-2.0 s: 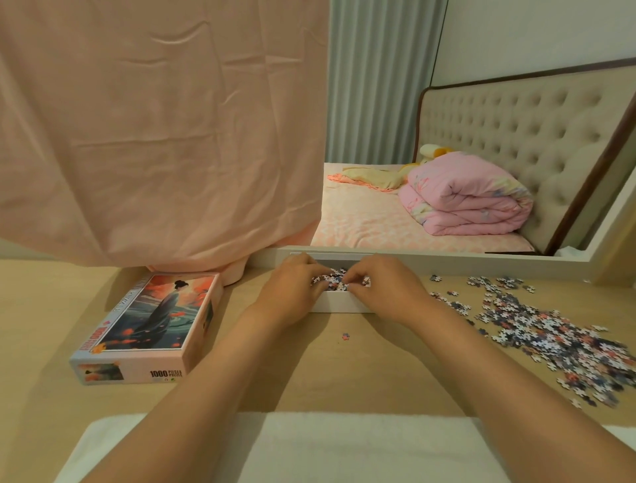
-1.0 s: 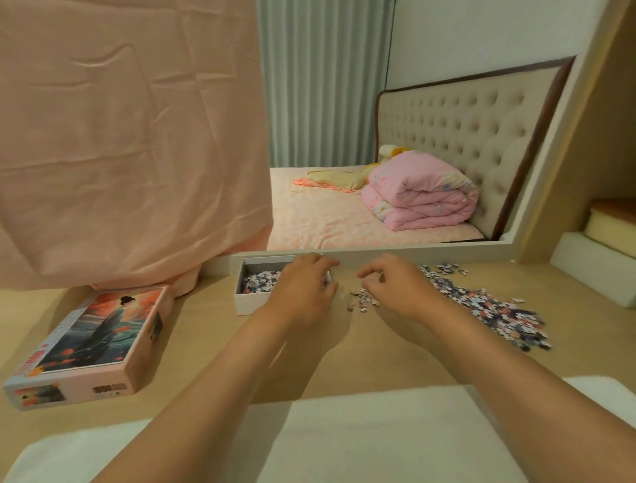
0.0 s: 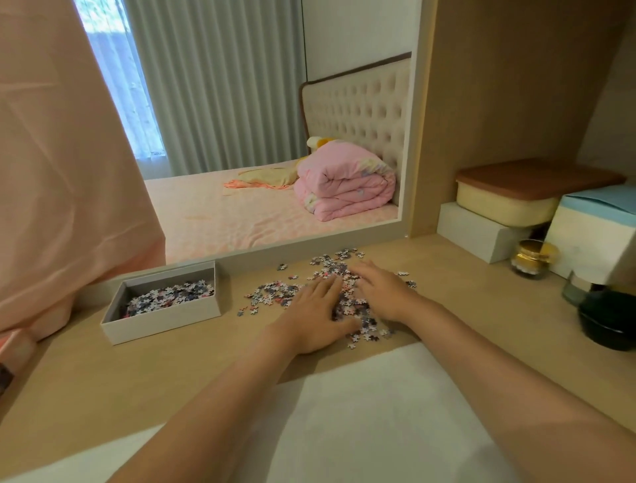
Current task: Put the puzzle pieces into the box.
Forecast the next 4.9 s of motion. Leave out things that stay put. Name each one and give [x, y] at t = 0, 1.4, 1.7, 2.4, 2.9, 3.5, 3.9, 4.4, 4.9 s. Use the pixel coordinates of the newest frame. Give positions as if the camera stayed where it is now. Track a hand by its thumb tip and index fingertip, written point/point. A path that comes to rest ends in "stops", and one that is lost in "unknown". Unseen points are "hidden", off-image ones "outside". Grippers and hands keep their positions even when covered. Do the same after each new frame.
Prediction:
loose jigsaw puzzle pieces: [348, 299] [324, 304] [320, 303] [324, 307] [310, 322] [295, 302] [266, 323] [257, 330] [276, 329]
left hand: [361, 318]/[343, 273] [323, 270]/[314, 256] [307, 262]/[308, 257] [315, 273]/[314, 261] [305, 290]/[303, 273] [333, 335]/[323, 293] [256, 312]/[257, 277] [224, 303]/[229, 274] [256, 309]/[260, 300]
right hand: [356, 277]/[347, 261] [325, 258]/[328, 252] [320, 269]/[308, 269] [326, 263]/[317, 262] [309, 289]/[305, 274] [321, 305]/[332, 287] [262, 295]/[274, 273] [232, 314]/[239, 279] [265, 304]/[253, 292]

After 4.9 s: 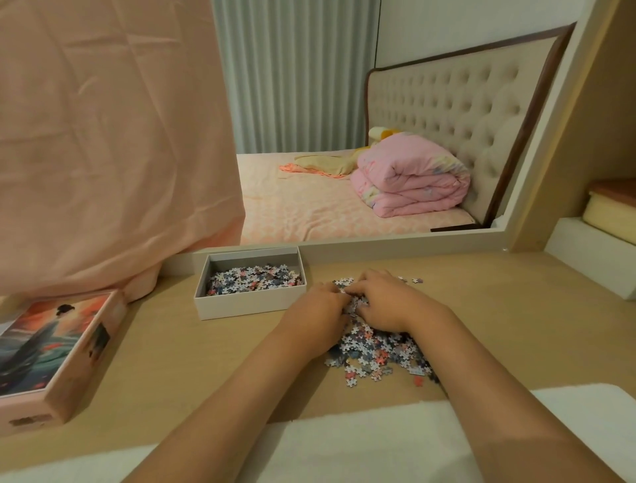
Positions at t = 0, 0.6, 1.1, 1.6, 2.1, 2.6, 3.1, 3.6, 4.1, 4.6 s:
loose jigsaw puzzle pieces: [363, 334] [335, 293] [271, 276] [353, 334] [359, 330] [351, 326] [327, 295] [261, 272] [344, 346] [346, 339]
left hand: [348, 310]/[349, 299] [324, 286]/[331, 278] [261, 276]/[269, 267] [304, 267]/[311, 258] [348, 332]/[353, 299] [337, 322]/[343, 309] [313, 285]/[317, 284] [248, 260]/[254, 261] [265, 259]/[275, 255] [318, 339]/[318, 311]
right hand: [357, 305]/[340, 288] [340, 289]/[335, 282] [271, 264]/[267, 260] [319, 280]/[309, 270] [351, 326]/[344, 295] [352, 316]/[344, 300] [335, 291]/[330, 284] [268, 256]/[260, 256] [325, 293]/[307, 300] [346, 306]/[325, 305]

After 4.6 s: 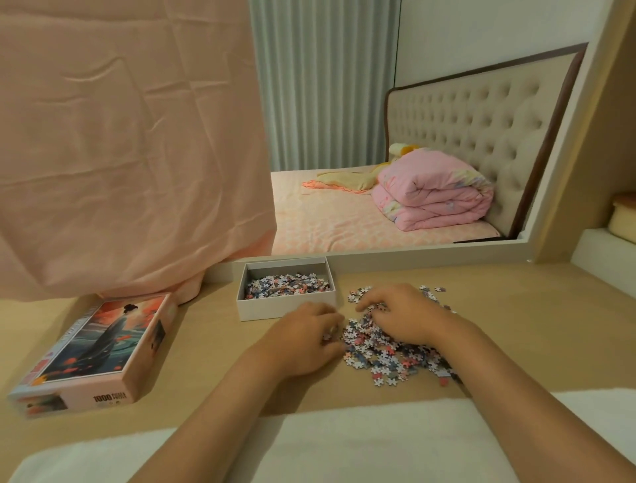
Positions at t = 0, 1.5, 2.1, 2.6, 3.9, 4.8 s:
loose jigsaw puzzle pieces: [373, 341] [362, 327] [291, 283] [378, 349] [364, 331] [283, 285]
left hand: [348, 339]/[346, 314] [349, 322]/[354, 312] [280, 283]/[289, 274] [358, 319]/[362, 304] [350, 328]/[362, 324] [279, 283]/[287, 278]
right hand: [373, 310]/[354, 309] [365, 309]/[361, 303] [298, 280]/[292, 273] [359, 317]/[350, 300] [368, 330]/[362, 318] [285, 276]/[282, 278]

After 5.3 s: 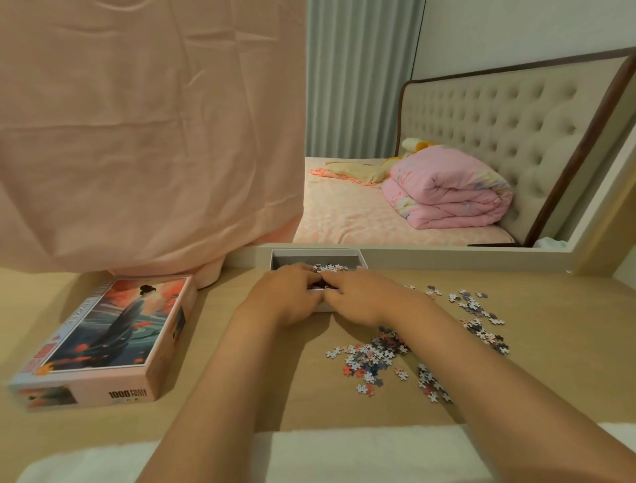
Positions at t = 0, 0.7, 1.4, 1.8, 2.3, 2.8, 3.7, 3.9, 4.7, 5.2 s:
loose jigsaw puzzle pieces: [383, 354] [383, 354] [420, 344] [428, 350] [439, 354] [453, 346] [456, 346] [442, 343] [415, 330] [401, 306]
left hand: [325, 288]/[331, 279] [325, 277]/[323, 252] [397, 326]/[381, 311] [419, 328]/[414, 291] [456, 312]/[425, 278] [458, 330]/[452, 293] [485, 369]/[472, 330] [461, 380]/[425, 306] [417, 330]/[419, 315] [399, 301]/[401, 296]
right hand: [325, 288]/[316, 281] [334, 263]/[324, 254] [425, 305]/[403, 298] [401, 305]/[394, 289] [457, 299]/[449, 279] [464, 308]/[443, 305] [476, 365]/[474, 348] [473, 349]/[463, 307] [427, 335]/[410, 310] [409, 309]/[402, 302]

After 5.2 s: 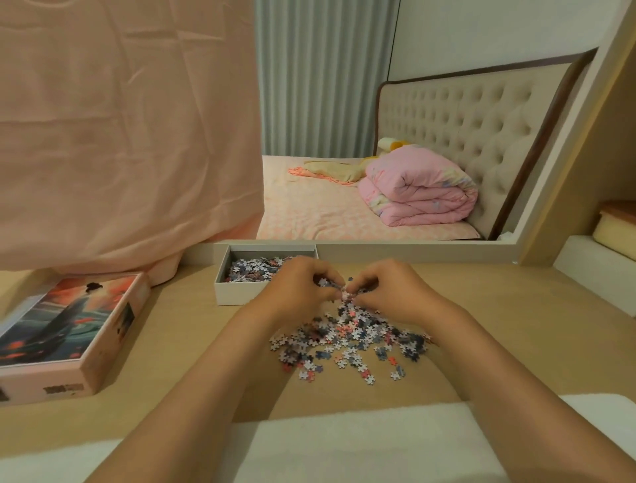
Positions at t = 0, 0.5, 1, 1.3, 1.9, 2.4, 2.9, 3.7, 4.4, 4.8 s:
loose jigsaw puzzle pieces: [345, 297] [283, 267] [345, 335] [332, 333] [342, 328] [336, 326] [287, 265] [344, 345] [354, 344] [350, 338]
left hand: [342, 292]/[343, 287] [273, 271]/[277, 258] [310, 278]/[309, 271] [333, 355]/[324, 311] [342, 340]/[340, 314] [331, 325]/[333, 320] [279, 256]/[282, 254] [309, 282]/[312, 279] [344, 348]/[330, 298] [350, 345]/[341, 286]
right hand: [352, 300]/[346, 293] [294, 266]/[284, 257] [328, 292]/[319, 280] [336, 345]/[334, 298] [342, 326]/[339, 301] [339, 327]/[335, 315] [297, 264]/[294, 257] [319, 307]/[311, 295] [357, 337]/[341, 304] [359, 365]/[348, 311]

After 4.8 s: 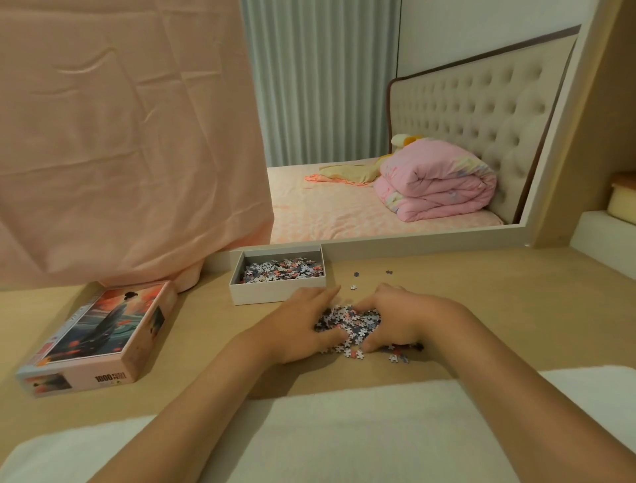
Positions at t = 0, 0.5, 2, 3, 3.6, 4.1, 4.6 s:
loose jigsaw puzzle pieces: [350, 326] [345, 323] [334, 328] [343, 329] [360, 335] [370, 334] [391, 329]
left hand: [348, 331]/[340, 279] [348, 333]/[348, 307] [284, 262]/[286, 245] [326, 322]/[329, 302] [376, 281]/[366, 267] [389, 307]/[388, 291] [407, 340]/[398, 309]
right hand: [358, 349]/[350, 302] [350, 326]/[344, 312] [303, 270]/[292, 273] [353, 302]/[337, 303] [383, 284]/[384, 261] [401, 287]/[380, 291] [422, 320]/[404, 319]

